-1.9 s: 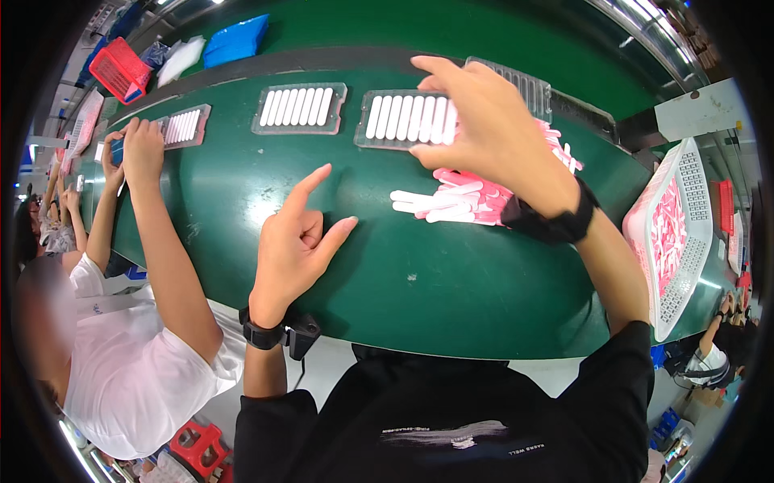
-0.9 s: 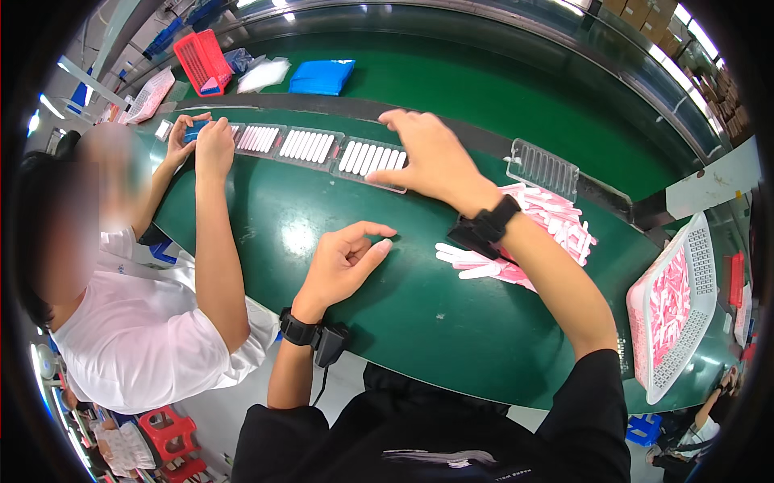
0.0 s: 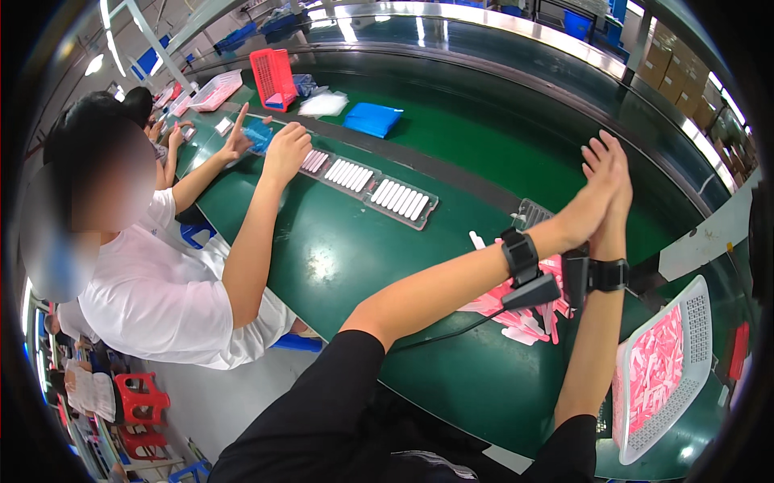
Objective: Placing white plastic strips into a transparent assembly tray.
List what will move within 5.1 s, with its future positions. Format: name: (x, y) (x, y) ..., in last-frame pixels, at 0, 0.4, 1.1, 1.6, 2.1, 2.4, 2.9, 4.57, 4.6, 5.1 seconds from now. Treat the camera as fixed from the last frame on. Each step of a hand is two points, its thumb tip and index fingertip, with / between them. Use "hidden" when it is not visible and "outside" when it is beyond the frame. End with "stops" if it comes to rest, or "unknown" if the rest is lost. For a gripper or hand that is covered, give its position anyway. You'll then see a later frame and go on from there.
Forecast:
left hand: (616, 168)/(621, 153) (610, 179)/(624, 149) (564, 116)/(572, 97) (575, 101)/(564, 95) (591, 131)/(598, 163) (580, 146)/(573, 153) (590, 175)/(586, 165) (495, 140)/(466, 77) (496, 141)/(465, 75) (489, 170)/(463, 89)
right hand: (619, 145)/(606, 136) (633, 144)/(600, 127) (663, 146)/(637, 123) (628, 125)/(602, 120) (603, 135)/(578, 138) (592, 136)/(571, 143) (596, 153)/(580, 158) (633, 322)/(633, 229) (631, 325)/(632, 233) (678, 239)/(657, 177)

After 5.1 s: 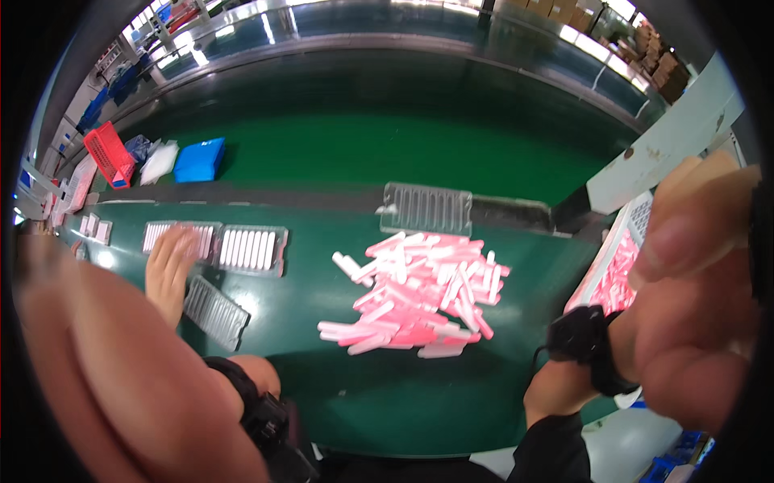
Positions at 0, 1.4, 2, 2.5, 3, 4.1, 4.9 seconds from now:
transparent slotted tray: (215, 312) (219, 323) (385, 390) stops
white and pink plastic strip: hidden hidden hidden hidden (421, 320) (431, 380) (425, 389)
white and pink plastic strip: hidden hidden hidden (349, 325) (345, 323) (387, 363) (403, 384)
left hand: (226, 260)/(165, 138) (225, 358)/(218, 298) (378, 379)/(364, 351) (339, 332)/(332, 329) (341, 334)/(340, 325) (363, 359)/(375, 350) (402, 426)/(411, 385)
right hand: (672, 355)/(611, 159) (675, 436)/(618, 239) (675, 315)/(636, 233) (430, 318)/(443, 310) (427, 306)/(429, 309) (445, 366)/(437, 360) (448, 414)/(433, 405)

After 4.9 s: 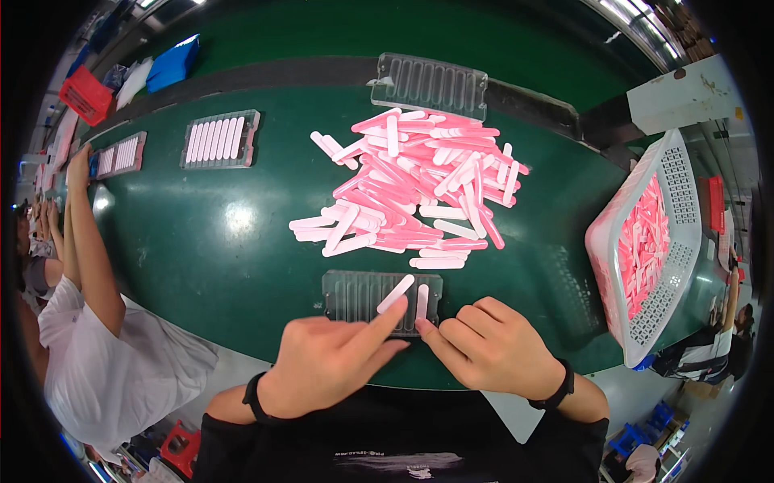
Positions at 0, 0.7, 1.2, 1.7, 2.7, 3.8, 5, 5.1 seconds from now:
white and pink plastic strip: (422, 302) (423, 302) (397, 306) stops
white and pink plastic strip: (395, 293) (400, 286) (376, 301) stops
white and pink plastic strip: hidden hidden (458, 245) (452, 247) (420, 271) (377, 306) stops
white and pink plastic strip: hidden hidden hidden (335, 220) (349, 249) (353, 299) stops
white and pink plastic strip: hidden hidden hidden hidden hidden (440, 250) (374, 289) (369, 287)
white and pink plastic strip: hidden hidden hidden hidden hidden (349, 227) (339, 264) (341, 272)
left hand: (392, 347)/(406, 295) (405, 360)/(402, 292) (337, 245)/(324, 233) (328, 231)/(325, 235) (344, 265)/(334, 280) (335, 245)/(323, 231) (332, 286)/(321, 295) (336, 293)/(321, 304)
right hand: (446, 336)/(430, 322) (442, 338)/(426, 325) (415, 329)/(428, 318) (467, 249)/(476, 240) (436, 288)/(437, 274) (444, 259)/(458, 252) (382, 284)/(381, 267) (374, 283)/(374, 262)

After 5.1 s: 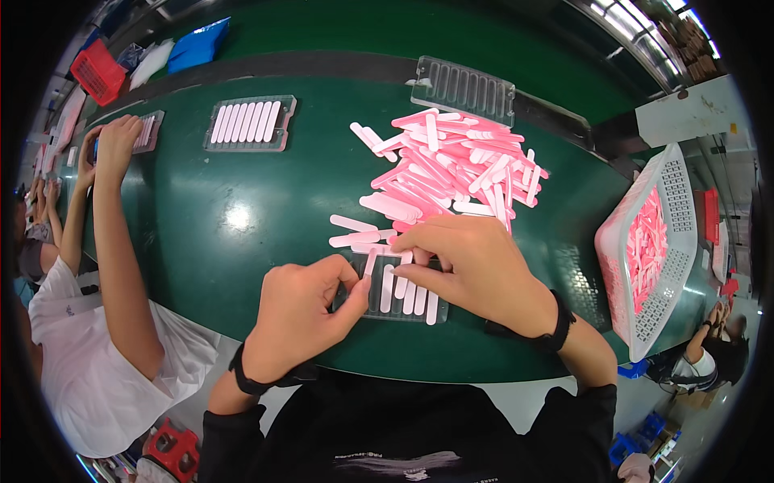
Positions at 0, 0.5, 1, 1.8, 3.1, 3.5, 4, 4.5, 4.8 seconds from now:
transparent slotted tray: (393, 291) (393, 291) (393, 291) (393, 291) (393, 291) (393, 291) (393, 291) (388, 290) (385, 272)
white and pink plastic strip: (432, 307) (432, 307) (432, 307) (432, 307) (432, 307) (432, 307) (432, 307) (432, 307) (438, 281)
white and pink plastic strip: (409, 297) (409, 297) (409, 297) (409, 297) (409, 297) (409, 297) (409, 297) (409, 297) (412, 277)
white and pink plastic strip: (421, 299) (421, 299) (421, 299) (421, 299) (421, 299) (421, 299) (421, 299) (421, 299) (423, 280)
white and pink plastic strip: (370, 264) (367, 265) (363, 285) (363, 288) (363, 288) (363, 288) (363, 288) (363, 288) (361, 277)
white and pink plastic strip: (353, 223) (353, 223) (353, 223) (355, 213) (341, 200) (340, 285) (358, 269) (353, 291) (351, 277)
white and pink plastic strip: hidden hidden hidden hidden (483, 211) (391, 280) (377, 281) (377, 291) (377, 276)
left hand: (363, 286)/(347, 296) (366, 318)/(370, 276) (352, 303)/(359, 277) (332, 225)/(321, 218) (325, 213)/(312, 218) (331, 277)/(338, 273) (347, 326)/(349, 290) (351, 330)/(346, 259) (348, 307)/(338, 240)
right hand: (404, 275)/(405, 255) (422, 335)/(426, 306) (448, 334)/(440, 305) (446, 334)/(449, 312) (488, 223)/(489, 224) (400, 270)/(393, 258) (405, 336)/(392, 302) (424, 324)/(406, 270) (423, 294)/(424, 259)

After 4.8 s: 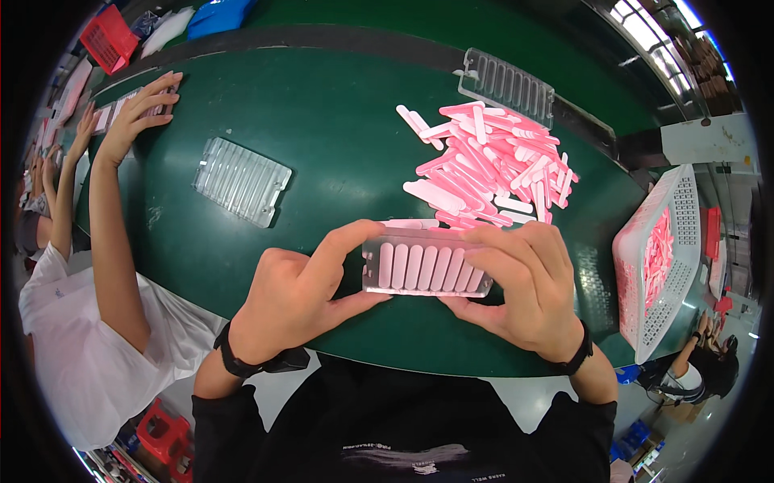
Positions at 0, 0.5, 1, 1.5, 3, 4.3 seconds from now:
transparent slotted tray: (427, 263) (406, 249) (392, 242) (378, 192) (216, 96) (216, 96)
transparent slotted tray: (242, 181) (242, 181) (242, 181) (237, 183) (485, 287) (485, 287)
white and pink plastic strip: (478, 275) (458, 257) (446, 250) (435, 201) hidden hidden
white and pink plastic strip: (453, 269) (430, 255) (417, 248) (401, 194) hidden hidden
white and pink plastic strip: (466, 273) (445, 256) (434, 249) (421, 198) hidden hidden
white and pink plastic strip: (427, 268) (403, 252) (391, 247) (373, 192) hidden hidden
white and pink plastic strip: (440, 268) (417, 254) (404, 248) (388, 194) hidden hidden
white and pink plastic strip: (399, 267) (375, 252) (362, 247) (345, 188) hidden hidden
white and pink plastic strip: (386, 266) (361, 250) (350, 246) (334, 187) hidden hidden
white and pink plastic strip: (414, 267) (389, 251) (378, 248) (362, 191) hidden hidden
white and pink plastic strip: hidden hidden hidden hidden (431, 189) (451, 265)
white and pink plastic strip: hidden hidden hidden hidden (494, 255) (512, 235)
left hand: (377, 297)/(377, 227) (355, 285)/(350, 210) (346, 283)/(338, 207) (263, 253)/(236, 152) (400, 194)/(389, 182) (429, 272)/(398, 276)
right hand: (458, 287)/(472, 252) (442, 276)/(452, 230) (425, 268)/(437, 218) (413, 216)/(419, 155) (495, 266)/(514, 262) (518, 251)/(523, 236)

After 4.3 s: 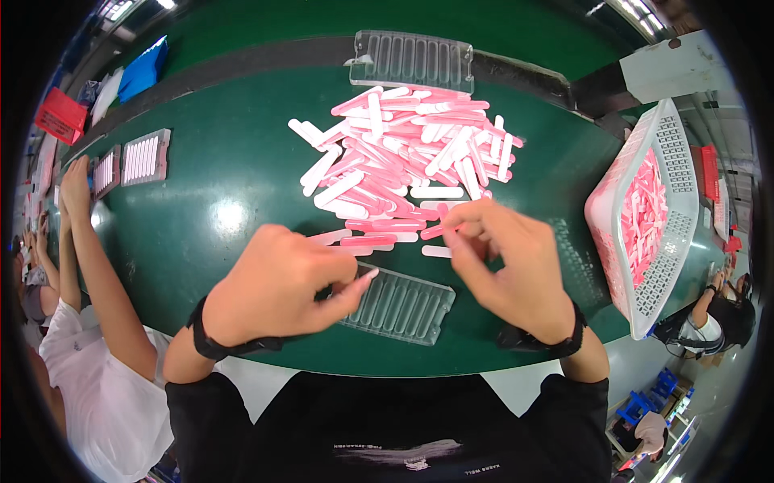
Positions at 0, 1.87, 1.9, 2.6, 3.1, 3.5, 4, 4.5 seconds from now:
white and pink plastic strip: (369, 275) (377, 291) stops
white and pink plastic strip: (438, 229) (401, 291) stops
white and pink plastic strip: hidden (322, 240) (321, 241) (307, 209) (318, 221) (322, 229) (330, 231) (365, 282)
white and pink plastic strip: (440, 251) (440, 251) (440, 251) (446, 227) (437, 239) (455, 222) (448, 225) (428, 259)
left hand: (359, 282)/(325, 292) (319, 261)/(311, 247) (312, 258)/(300, 245) (297, 232)/(288, 235) (307, 238)/(299, 243) (309, 244)/(300, 253) (314, 245)/(323, 253) (324, 274)/(358, 258)
right hand: (457, 242)/(457, 226) (447, 315)/(450, 301) (456, 296)/(464, 285) (461, 242)/(466, 234) (452, 247)/(452, 237) (465, 236)/(469, 220) (463, 239)/(458, 218) (458, 298)/(448, 281)

